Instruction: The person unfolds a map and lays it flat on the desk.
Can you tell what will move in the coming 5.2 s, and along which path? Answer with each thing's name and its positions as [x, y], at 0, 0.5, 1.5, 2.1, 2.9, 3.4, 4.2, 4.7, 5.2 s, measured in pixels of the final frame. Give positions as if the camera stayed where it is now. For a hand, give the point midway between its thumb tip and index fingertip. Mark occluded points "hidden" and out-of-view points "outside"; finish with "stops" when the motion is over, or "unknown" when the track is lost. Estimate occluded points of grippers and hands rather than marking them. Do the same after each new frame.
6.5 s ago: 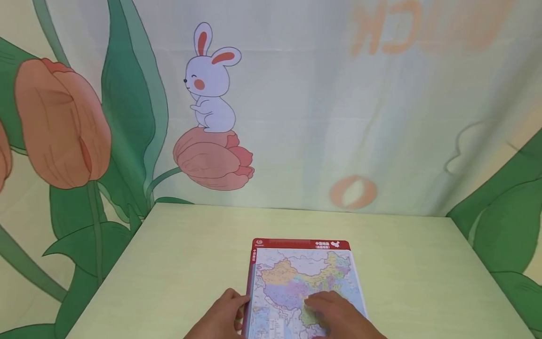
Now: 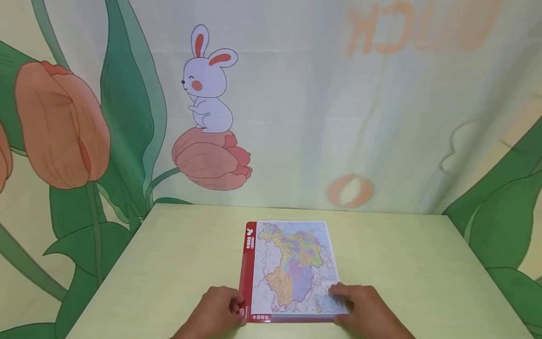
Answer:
left hand: [249, 302] [250, 297] [250, 295] [250, 296] [250, 294] [249, 293] [252, 292] [251, 294] [239, 294]
right hand: [325, 296] [320, 297] [263, 305] [253, 304] [253, 310] [260, 305] [293, 285] [312, 279] [335, 262]

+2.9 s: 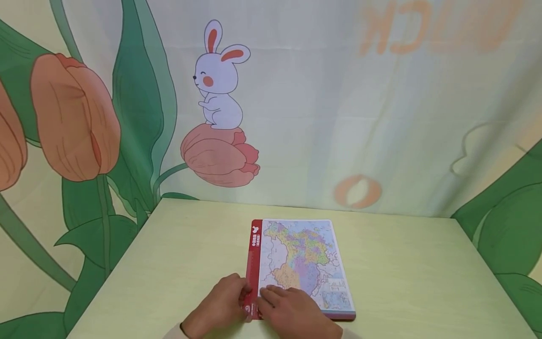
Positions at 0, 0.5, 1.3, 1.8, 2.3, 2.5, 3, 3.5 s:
folding map with red border: [296, 266] [297, 267] [298, 266] [299, 266] [298, 268] [300, 267] [322, 269] hidden
left hand: [256, 291] [255, 290] [257, 289] [256, 291] [244, 291] [239, 290] [223, 291] unknown
right hand: [259, 307] [266, 302] [299, 283] [319, 278] [342, 262] [351, 263] [400, 280] unknown

